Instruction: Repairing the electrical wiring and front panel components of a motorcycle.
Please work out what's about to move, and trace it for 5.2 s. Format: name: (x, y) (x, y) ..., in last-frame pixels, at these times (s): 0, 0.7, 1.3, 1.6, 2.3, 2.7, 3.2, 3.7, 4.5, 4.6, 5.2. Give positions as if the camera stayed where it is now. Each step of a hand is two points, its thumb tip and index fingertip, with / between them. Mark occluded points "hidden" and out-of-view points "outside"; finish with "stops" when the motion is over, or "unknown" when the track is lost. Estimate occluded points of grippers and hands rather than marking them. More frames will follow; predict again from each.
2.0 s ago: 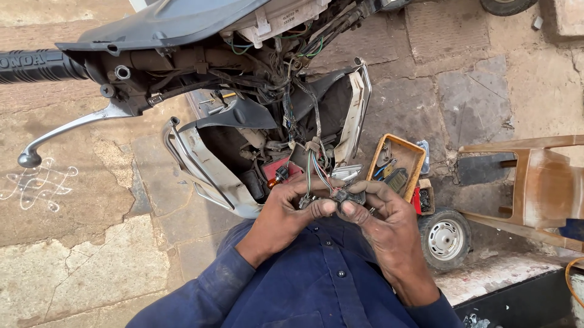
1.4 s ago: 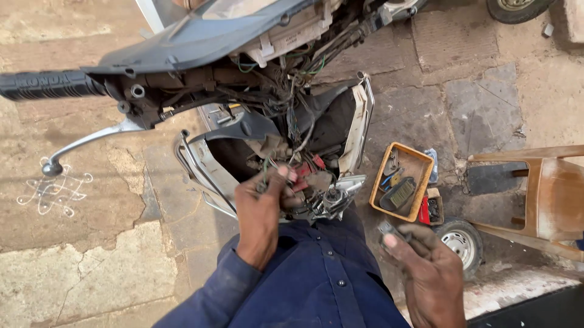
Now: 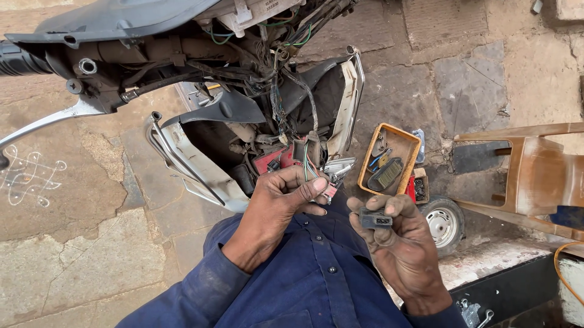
small grey and black switch unit: (376, 220) (348, 208) (345, 206) (347, 205) (350, 200) (355, 202) (350, 206) (348, 207) (349, 203) (347, 204) (333, 193)
sleeved wire lead with red plug: (310, 157) (310, 160) (314, 158) (314, 157) (312, 155) (312, 156) (313, 158) (315, 160) (321, 157) (322, 158) (323, 149)
left hand: (321, 181)/(327, 186) (317, 181)/(328, 184) (330, 189)/(335, 190) (332, 190)/(332, 191) (333, 192)/(324, 193) (331, 188)/(323, 185) (329, 194)/(324, 196) (326, 193)/(329, 191) (335, 194)/(336, 181) (334, 195)/(335, 180) (319, 180)/(329, 177)
right hand: (380, 228)/(388, 214) (358, 215)/(349, 194) (355, 204)/(343, 183) (354, 203)/(343, 181) (359, 198)/(348, 180) (366, 205)/(363, 186) (354, 206)/(354, 189) (348, 209)/(348, 193) (345, 207)/(352, 192) (343, 207)/(346, 194) (340, 211)/(338, 181)

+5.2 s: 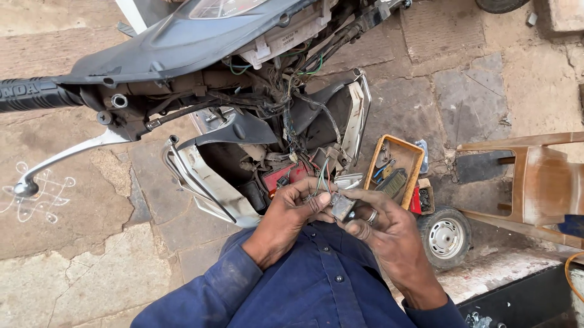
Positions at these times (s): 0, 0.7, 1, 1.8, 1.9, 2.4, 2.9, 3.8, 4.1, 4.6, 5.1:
small grey and black switch unit: (341, 207) (362, 206) (368, 206) (363, 210) (361, 214) (356, 215) (351, 216) (349, 213) (349, 211) (350, 206) (352, 202)
sleeved wire lead with red plug: (330, 164) (326, 171) (330, 169) (328, 172) (328, 173) (321, 179) (315, 180) (316, 178) (293, 177) (290, 171) (325, 171)
left hand: (328, 195)/(337, 190) (357, 210)/(344, 200) (366, 213)/(348, 197) (354, 206)/(355, 197) (357, 208)/(356, 199) (350, 209)/(344, 199) (346, 212)/(341, 201) (340, 208)/(344, 204) (300, 206)/(304, 204) (293, 205)/(297, 202) (226, 115)/(207, 115)
right hand: (350, 224)/(346, 194) (370, 221)/(373, 203) (370, 219)/(376, 213) (367, 218)/(367, 201) (365, 220)/(365, 204) (350, 232)/(367, 213) (349, 231)/(361, 226) (351, 227)/(365, 206) (370, 223)/(376, 214) (352, 214)/(353, 204) (355, 212)/(347, 195)

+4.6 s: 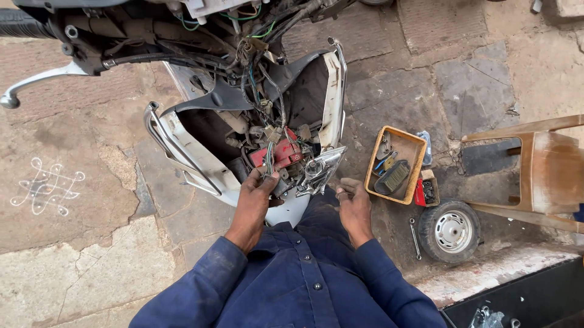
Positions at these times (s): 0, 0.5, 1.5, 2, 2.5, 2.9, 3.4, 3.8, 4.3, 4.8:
small grey and black switch unit: (328, 172) (329, 169) (359, 166) (372, 161) (375, 151) (375, 151) (381, 152) (384, 154) (359, 161) (364, 163)
sleeved wire lead with red plug: (273, 141) (303, 138) (325, 130) (332, 131) (337, 123) (336, 127) (344, 125) (351, 120) (325, 136) (331, 130)
left hand: (275, 173)/(280, 173) (210, 84)/(193, 86) (208, 76)/(180, 86) (212, 81)/(196, 90) (259, 141)/(255, 134) (305, 158)/(308, 149) (311, 154)/(300, 138) (317, 169)/(313, 158) (308, 169)/(296, 160) (309, 152)/(299, 144)
right hand: (339, 191)/(341, 183) (331, 177)/(326, 163) (378, 164)/(364, 158) (390, 152)/(368, 154) (396, 145)/(372, 142) (393, 146)/(369, 143) (397, 145)/(373, 143) (390, 151)/(378, 146) (374, 162)/(354, 155) (378, 164)/(365, 156)

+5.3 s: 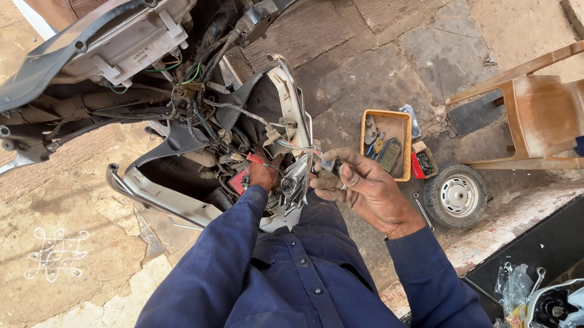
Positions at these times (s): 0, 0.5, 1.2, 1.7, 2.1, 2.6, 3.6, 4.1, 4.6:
small grey and black switch unit: (329, 164) (331, 161) (335, 160) (333, 155) (327, 154) (333, 156) (337, 151) (331, 156) (337, 149)
left hand: (282, 155)/(268, 147) (280, 158)/(262, 146) (289, 157)/(278, 154) (286, 160)/(278, 151) (287, 161)/(276, 155) (288, 167)/(281, 161) (287, 153)/(280, 154) (277, 152)/(272, 152) (288, 154)/(279, 153)
right hand: (345, 168)/(327, 154) (345, 164)/(330, 153) (346, 161)/(331, 154) (351, 155)/(329, 143) (339, 157)/(327, 148) (348, 158)/(328, 147) (353, 147)/(339, 143) (348, 152)/(325, 147) (352, 148)/(331, 141)

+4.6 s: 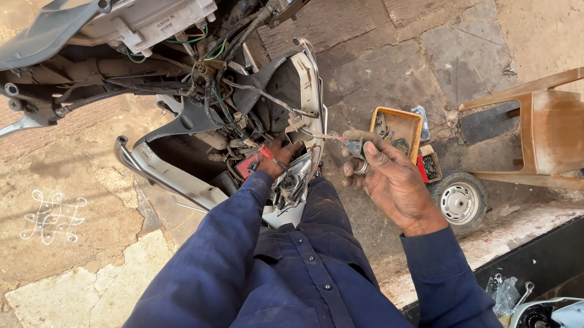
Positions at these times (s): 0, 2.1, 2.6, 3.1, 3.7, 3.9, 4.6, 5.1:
small grey and black switch unit: (355, 147) hidden hidden hidden (291, 167) (309, 165) (297, 207) (326, 143)
sleeved wire lead with red plug: (301, 128) (261, 134) (261, 134) (261, 134) (239, 148) (247, 143) (213, 182) (255, 134)

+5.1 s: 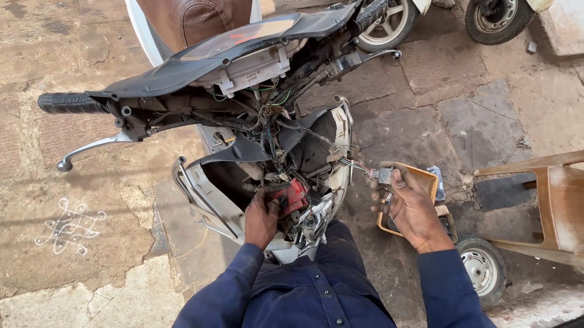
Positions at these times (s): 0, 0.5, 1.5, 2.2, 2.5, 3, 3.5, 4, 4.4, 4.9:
small grey and black switch unit: (385, 176) (364, 171) hidden hidden hidden hidden hidden hidden hidden hidden
sleeved wire lead with red plug: (339, 157) (330, 160) (315, 154) (315, 154) (315, 154) hidden hidden hidden hidden hidden
wire bundle with white connector: (276, 155) (292, 158) (277, 156) (274, 160) (270, 160) (271, 150) (279, 144) (278, 149) (273, 144) (285, 139)
left hand: (275, 201)/(273, 192) (297, 173)/(290, 171) (276, 180)/(274, 184) (268, 181)/(267, 180) (271, 178)/(272, 177) (275, 177)/(275, 175) (278, 158)/(275, 161) (271, 144)/(278, 146) (263, 134)/(272, 141) (278, 132)/(281, 133)
right hand: (395, 176)/(383, 168) (363, 169)/(358, 170) (283, 169)/(287, 156) (285, 175)/(287, 174) (281, 184)/(276, 185) (278, 152)/(283, 150) (288, 132)/(292, 131) (286, 152)/(286, 154) (292, 160)/(289, 149) (294, 121)/(298, 124)

